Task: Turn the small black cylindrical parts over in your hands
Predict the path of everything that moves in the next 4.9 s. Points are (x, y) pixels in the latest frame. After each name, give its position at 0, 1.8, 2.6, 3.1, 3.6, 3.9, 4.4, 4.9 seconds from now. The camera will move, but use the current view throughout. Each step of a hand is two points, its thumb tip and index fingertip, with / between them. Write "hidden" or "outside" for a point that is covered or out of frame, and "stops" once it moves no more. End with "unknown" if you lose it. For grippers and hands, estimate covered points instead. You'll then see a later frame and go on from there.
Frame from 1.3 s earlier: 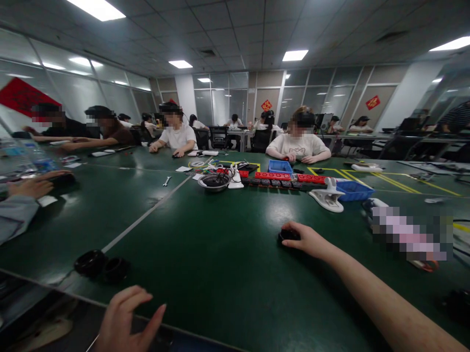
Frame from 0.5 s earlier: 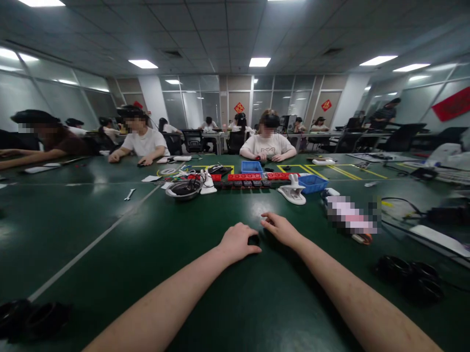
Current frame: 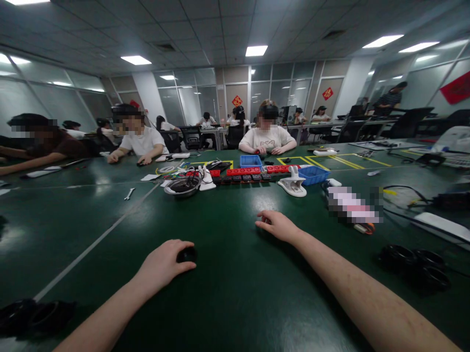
black cylindrical part: (187, 256) (44, 316) (44, 316) (44, 316) hidden hidden hidden hidden
black cylindrical part: (397, 258) (397, 258) (397, 258) (397, 258) (397, 258) (403, 259) (341, 244) (259, 226)
right hand: (256, 222)/(256, 218) (255, 224)/(255, 223) (256, 225)/(256, 225) (253, 218)/(262, 225) (408, 217)/(401, 193) (399, 264)/(398, 244) (338, 251)/(334, 234) (258, 240)/(254, 218)

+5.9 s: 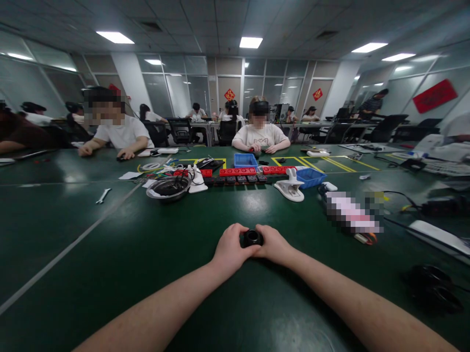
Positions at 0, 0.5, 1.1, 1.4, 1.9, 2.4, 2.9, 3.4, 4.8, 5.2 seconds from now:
right hand: (249, 252)/(256, 241) (257, 257)/(247, 240) (256, 256)/(252, 244) (249, 251)/(256, 240) (255, 256)/(245, 240) (255, 256)/(252, 243) (246, 249)/(253, 237) (257, 255)/(250, 244) (255, 256)/(245, 242) (253, 256)/(249, 243)

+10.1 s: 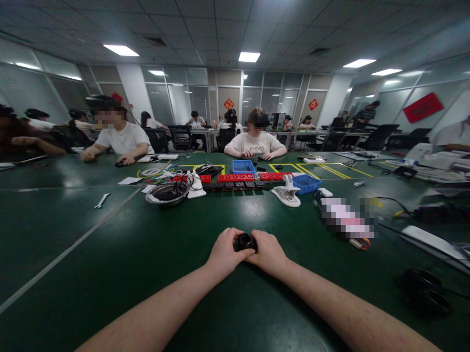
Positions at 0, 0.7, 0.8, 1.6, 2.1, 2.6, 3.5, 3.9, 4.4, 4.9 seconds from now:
right hand: (244, 255)/(250, 243) (252, 262)/(247, 250) (251, 262)/(249, 249) (252, 262)/(245, 249) (250, 263)/(246, 247) (244, 255)/(248, 243) (251, 258)/(244, 245) (245, 257)/(251, 245) (253, 261)/(244, 245) (253, 264)/(249, 252)

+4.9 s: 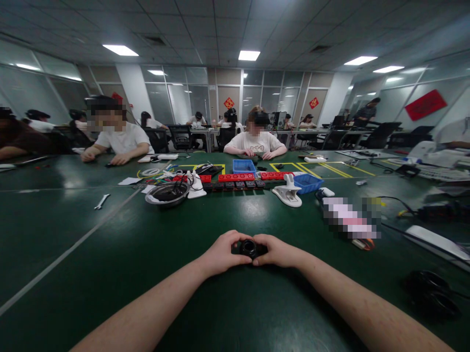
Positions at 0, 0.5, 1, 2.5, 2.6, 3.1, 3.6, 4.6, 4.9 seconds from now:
right hand: (254, 266)/(249, 253) (244, 258)/(251, 246) (256, 266)/(247, 253) (254, 267)/(245, 250) (254, 267)/(244, 250) (255, 266)/(246, 252) (247, 258)/(252, 247) (254, 264)/(248, 253) (252, 268)/(254, 252)

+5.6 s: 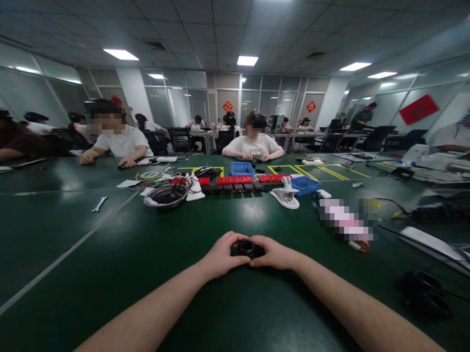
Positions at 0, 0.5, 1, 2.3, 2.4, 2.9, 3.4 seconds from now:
right hand: (251, 266)/(243, 251) (251, 264)/(245, 252) (245, 259)/(251, 249) (249, 268)/(253, 252) (246, 265)/(253, 251) (248, 269)/(244, 249) (253, 268)/(247, 256)

